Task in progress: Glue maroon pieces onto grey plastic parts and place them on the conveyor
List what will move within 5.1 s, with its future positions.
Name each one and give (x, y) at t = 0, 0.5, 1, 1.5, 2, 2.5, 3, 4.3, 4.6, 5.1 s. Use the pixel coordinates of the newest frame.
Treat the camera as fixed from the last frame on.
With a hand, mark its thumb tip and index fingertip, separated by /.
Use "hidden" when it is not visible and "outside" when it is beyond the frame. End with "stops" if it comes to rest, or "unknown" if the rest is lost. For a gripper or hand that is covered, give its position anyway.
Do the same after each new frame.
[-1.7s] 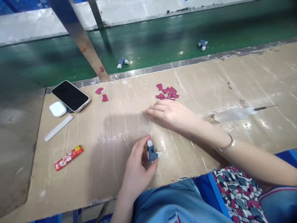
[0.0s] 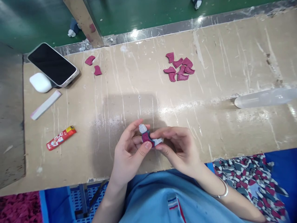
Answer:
grey plastic part with white ends: (149, 137) (149, 137) (149, 136) (153, 130) (156, 135) (156, 136) (154, 137) (149, 137) stops
curved maroon piece: (147, 139) (147, 139) (148, 138) (154, 135) (156, 141) (155, 143) (155, 145) (148, 141) (148, 142) (150, 139)
left hand: (151, 141)/(143, 122) (152, 141)/(146, 121) (154, 140)/(146, 120) (152, 137)/(151, 125) (155, 142)/(145, 133) (152, 140)/(132, 144) (149, 141)/(131, 143) (152, 145)/(146, 130) (150, 145)/(148, 131) (141, 135)/(146, 128)
right hand: (155, 145)/(161, 139) (154, 143)/(165, 145) (154, 144)/(165, 148) (153, 141)/(167, 123) (153, 142)/(155, 128) (152, 140)/(154, 135) (153, 139)/(151, 135) (154, 144)/(153, 142) (154, 143)/(154, 142) (157, 143)/(154, 139)

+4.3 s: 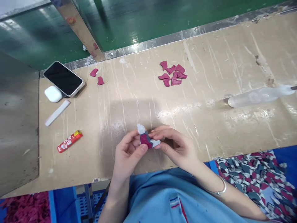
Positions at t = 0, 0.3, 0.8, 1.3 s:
left hand: (149, 144)/(144, 132) (146, 144)/(146, 132) (138, 135)/(145, 129) (144, 139)/(143, 128)

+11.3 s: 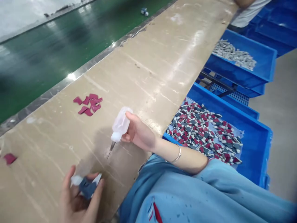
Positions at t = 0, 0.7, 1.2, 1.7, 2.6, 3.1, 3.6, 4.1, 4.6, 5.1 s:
clear glue bottle with needle tip: (121, 124) (120, 144) (120, 144) (121, 145) (127, 153) (131, 146) (136, 140) (124, 149) (131, 115) (133, 101)
grey plastic part with white ends: (87, 186) (103, 177) (103, 176) (103, 176) (103, 177) (102, 176) (103, 177) (103, 177) (103, 180) (105, 176)
left hand: (96, 177)/(68, 165) (110, 178)/(91, 157) (111, 176)/(90, 158) (110, 177)/(90, 158) (108, 181)/(90, 158) (110, 178)/(89, 157) (111, 177)/(92, 158) (111, 177)/(93, 159) (109, 178)/(95, 159) (108, 177)/(98, 157)
right hand: (117, 106)/(118, 126) (105, 163)/(108, 151) (102, 166)/(108, 150) (105, 169)/(110, 152) (112, 176)/(112, 156) unknown

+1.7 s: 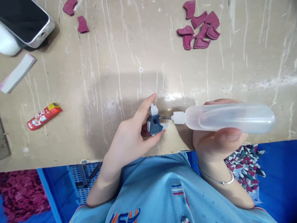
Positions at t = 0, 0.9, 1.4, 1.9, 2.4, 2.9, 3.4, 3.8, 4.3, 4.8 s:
clear glue bottle with needle tip: (227, 118) (227, 132) (232, 129) (236, 127) (229, 125) (255, 90) outside stops
curved maroon piece: (201, 43) (201, 43) (201, 43) (201, 43) (201, 43) (201, 43) (201, 43) (184, 74) (156, 123) (154, 124)
left hand: (159, 130)/(155, 95) (155, 131)/(156, 95) (158, 130)/(155, 94) (158, 130)/(155, 97) (159, 130)/(157, 99) (156, 129)/(154, 101) (155, 127)/(153, 101) (156, 129)/(154, 103) (156, 132)/(154, 99) (153, 132)/(154, 101)
right hand: (231, 133)/(204, 111) (228, 148)/(205, 119) unknown

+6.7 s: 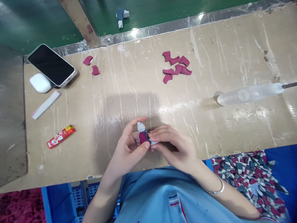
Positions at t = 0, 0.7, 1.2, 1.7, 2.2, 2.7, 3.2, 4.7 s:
grey plastic part with white ends: (145, 135) (157, 133) (159, 134) (157, 138) (157, 137) (155, 136) stops
curved maroon piece: (143, 138) (156, 139) (158, 140) (156, 143) (158, 143) (156, 141) stops
left hand: (153, 141)/(145, 120) (156, 141)/(151, 121) (157, 139)/(156, 134) (164, 148)/(162, 136) (168, 152)/(166, 135) (173, 153)/(163, 145) (172, 148)/(163, 140) (169, 152)/(162, 135)
right hand: (152, 144)/(148, 143) (157, 138)/(166, 125) (159, 138)/(177, 135) (161, 139)/(150, 128) (154, 142)/(146, 126) (153, 139)/(145, 128) (152, 137)/(144, 128) (154, 134)/(145, 129)

